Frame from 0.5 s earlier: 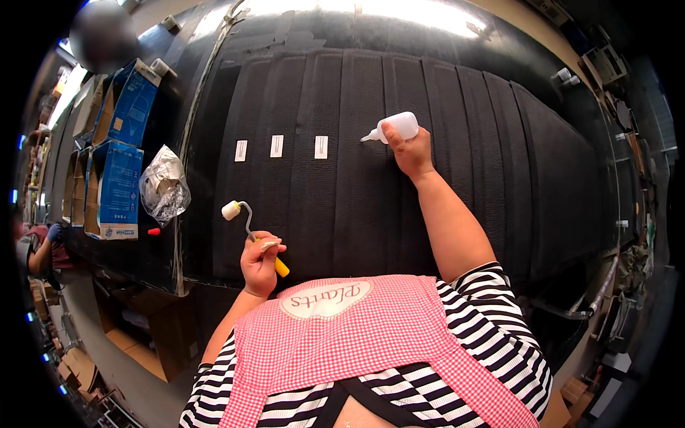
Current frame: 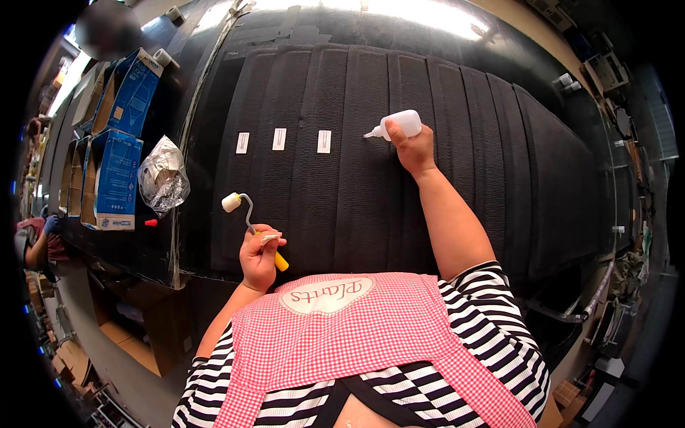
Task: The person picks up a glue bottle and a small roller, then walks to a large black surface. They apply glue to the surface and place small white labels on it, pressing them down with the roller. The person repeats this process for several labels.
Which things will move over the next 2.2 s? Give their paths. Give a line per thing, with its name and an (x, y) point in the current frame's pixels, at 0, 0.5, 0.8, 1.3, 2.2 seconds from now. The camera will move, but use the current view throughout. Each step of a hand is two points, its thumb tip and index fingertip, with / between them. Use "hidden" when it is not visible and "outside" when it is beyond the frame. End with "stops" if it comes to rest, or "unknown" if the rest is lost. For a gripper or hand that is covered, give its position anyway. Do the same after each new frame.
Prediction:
white plastic glue bottle: (399, 125) (398, 137) (411, 129) (408, 128) (406, 140)
right hand: (387, 123)/(389, 126) (386, 135)/(387, 137) (400, 125)/(400, 127) (398, 125)/(399, 127) (392, 138)/(393, 140)

